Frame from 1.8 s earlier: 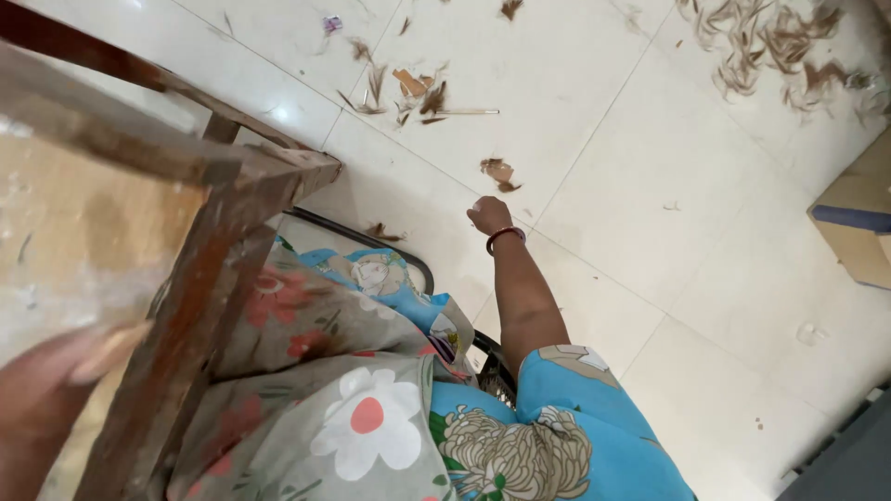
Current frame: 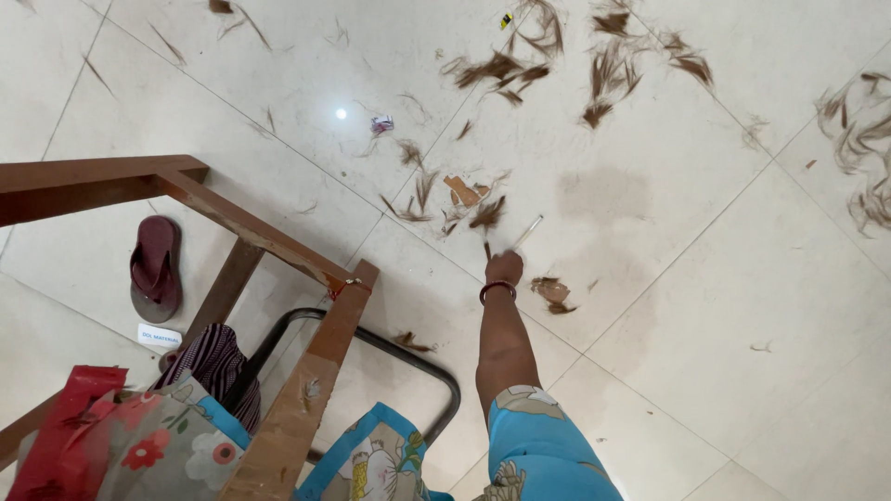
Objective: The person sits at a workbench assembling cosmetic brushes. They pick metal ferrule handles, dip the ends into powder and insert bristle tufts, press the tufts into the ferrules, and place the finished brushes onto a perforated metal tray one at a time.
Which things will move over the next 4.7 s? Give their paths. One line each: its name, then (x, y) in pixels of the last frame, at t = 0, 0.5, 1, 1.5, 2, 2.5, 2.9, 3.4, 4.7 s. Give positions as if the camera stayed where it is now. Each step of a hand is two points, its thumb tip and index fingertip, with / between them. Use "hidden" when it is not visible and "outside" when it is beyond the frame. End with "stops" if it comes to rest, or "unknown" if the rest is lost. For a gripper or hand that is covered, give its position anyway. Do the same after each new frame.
thin wooden stick: (525, 237) (515, 254) (420, 300) (339, 392) outside outside outside stops
right hand: (496, 253)/(502, 258) (486, 273)/(505, 272) (418, 324)/(424, 318) (462, 241)/(465, 231) outside outside outside outside outside

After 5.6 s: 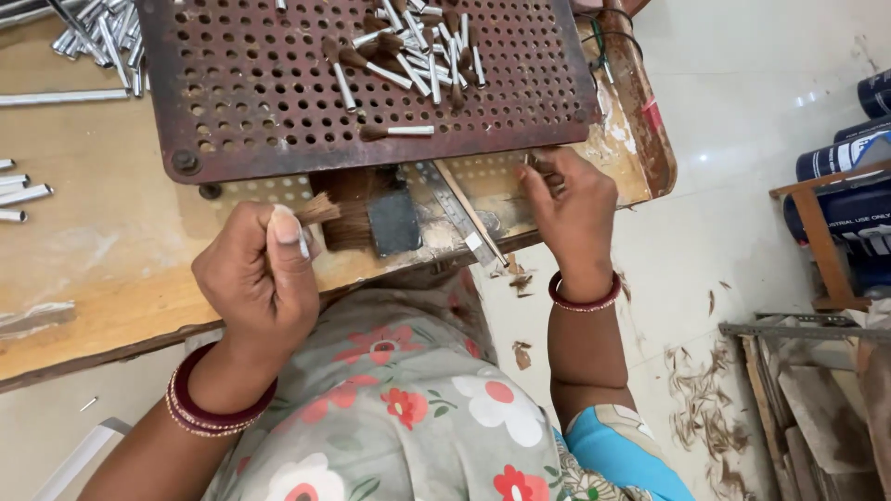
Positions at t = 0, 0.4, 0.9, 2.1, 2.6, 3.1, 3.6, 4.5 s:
small brass shaping cup: (537, 166) (538, 193) (526, 178) (482, 196) (482, 196) (482, 196) (482, 196) (498, 185)
brown bristle tuft: (316, 212) (311, 238) (306, 224) (459, 250) (513, 202) (504, 194) (494, 186) (499, 179)
left hand: (286, 216)/(294, 240) (276, 245)/(289, 260) (271, 225)/(286, 248) (440, 254)/(432, 274) (467, 220)/(445, 207) (474, 208)/(497, 147) (431, 220)/(420, 162) (280, 208)/(257, 211)
right hand: (525, 171)/(539, 158) (524, 208)/(532, 174) (506, 190)/(511, 168) (469, 289)/(475, 227) (534, 197)/(532, 193) (505, 192)/(507, 194) (482, 235)/(522, 165) (476, 188)/(500, 187)

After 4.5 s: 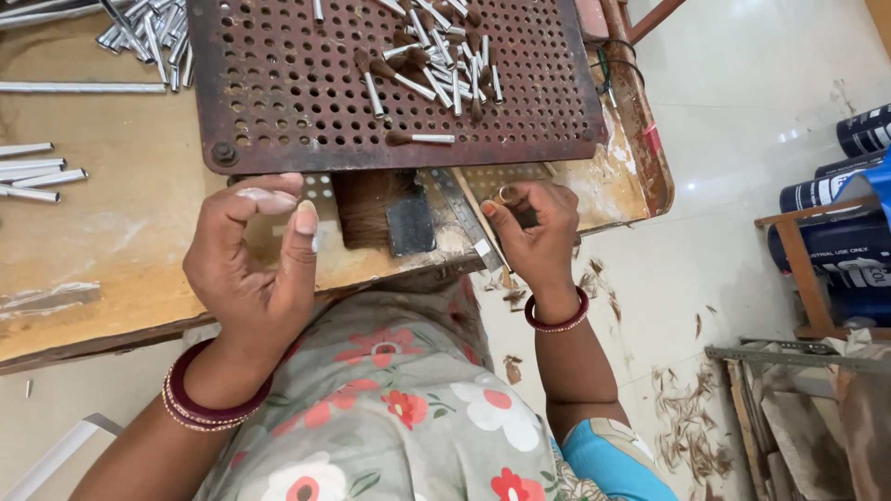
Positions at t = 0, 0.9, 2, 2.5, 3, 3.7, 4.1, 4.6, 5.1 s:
brown bristle tuft: (510, 192) (513, 205) hidden hidden hidden (452, 282) (444, 282) (450, 284) (438, 291)
silver metal ferrule: hidden hidden hidden hidden (31, 59) (434, 285) (436, 287) (427, 290) (429, 291)
left hand: (303, 209)/(281, 211) (392, 233)/(373, 206) (398, 286)/(380, 288) (75, 172)/(65, 160) (56, 77)/(28, 74) (414, 292)/(415, 268) (418, 298)/(418, 272) (412, 299)/(409, 276) (418, 301)/(415, 282)
right hand: (486, 200)/(510, 200) (532, 197)/(527, 197) (472, 282)/(483, 267) (516, 255)/(521, 237) (503, 262)/(511, 240) (477, 282)/(470, 267) (451, 292)/(464, 276) (464, 301)/(473, 266) (445, 367)/(452, 263)

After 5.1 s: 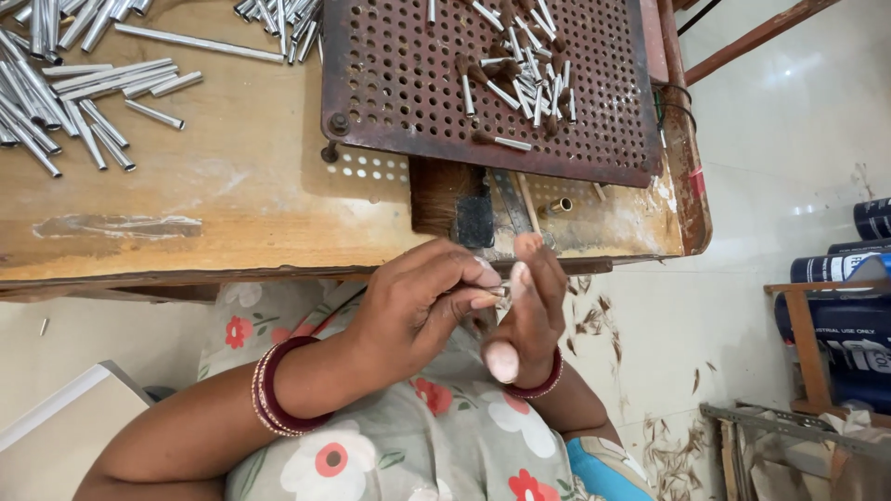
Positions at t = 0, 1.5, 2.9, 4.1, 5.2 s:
thin wooden stick: (529, 206) (543, 266) (586, 232) stops
brown bristle tuft: (507, 291) (423, 226) (476, 284) (478, 287) (530, 296)
silver metal ferrule: (494, 291) (397, 204) (487, 297) (490, 304) (542, 316)
left hand: (481, 298)/(483, 280) (401, 219)/(401, 217) (487, 306)/(477, 294) (490, 314)/(481, 307) (467, 347)/(478, 320)
right hand: (499, 364)/(522, 268) (578, 301)/(582, 298) (501, 320)/(508, 288) (485, 325)/(495, 314) (551, 326)/(549, 315)

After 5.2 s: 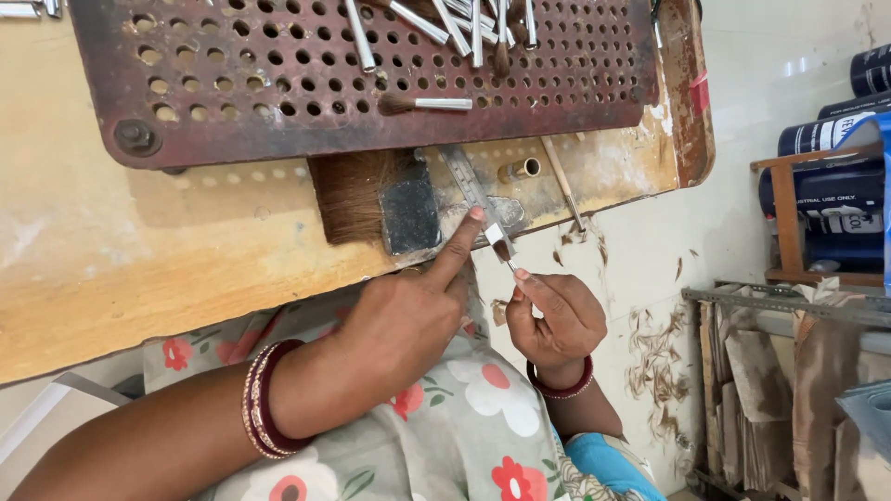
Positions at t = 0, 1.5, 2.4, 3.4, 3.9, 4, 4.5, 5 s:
brown bristle tuft: hidden hidden hidden (447, 260) (539, 179) (538, 177) (532, 166) (527, 155)
left hand: (435, 316)/(445, 284) (393, 239)/(356, 173) (342, 220)/(332, 189) (442, 274)/(428, 278) (517, 197)/(536, 129) (511, 181)/(535, 117) (488, 189)/(522, 121) (405, 198)/(377, 165)
right hand: (528, 282)/(523, 272) (424, 227)/(435, 193) (369, 191)/(383, 189) (446, 281)/(452, 244) (556, 160)/(553, 157) (550, 161)/(548, 158) (521, 177)/(525, 160) (509, 173)/(541, 144)

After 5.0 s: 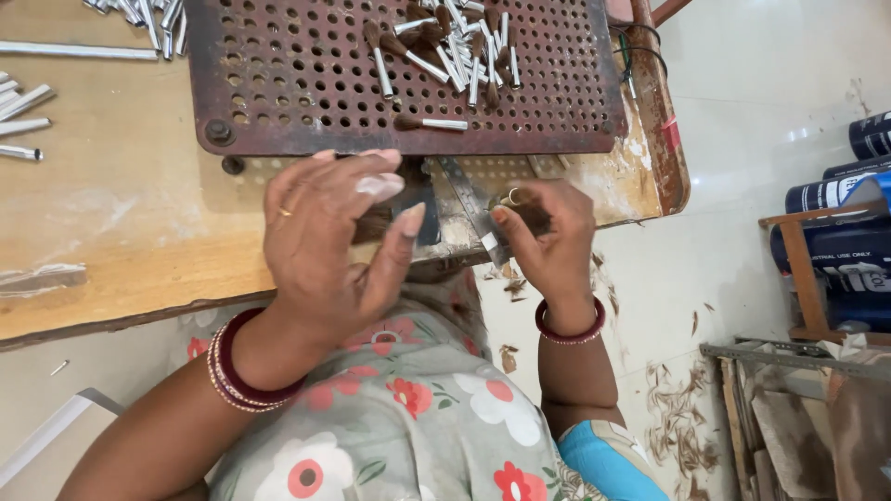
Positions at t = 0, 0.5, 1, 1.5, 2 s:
small brass shaping cup: (515, 199) (528, 195) (515, 191) (511, 188) (492, 190)
brown bristle tuft: (517, 193) (527, 190) (515, 186) (516, 181) (498, 248)
left hand: (415, 215)/(395, 187) (327, 197)/(315, 196) (336, 204)/(316, 201) (334, 201)/(312, 197) (466, 253)/(462, 218)
right hand: (502, 208)/(528, 184) (500, 200)/(517, 187) (494, 199)/(514, 196) (513, 176)/(523, 175) (530, 250)/(523, 240)

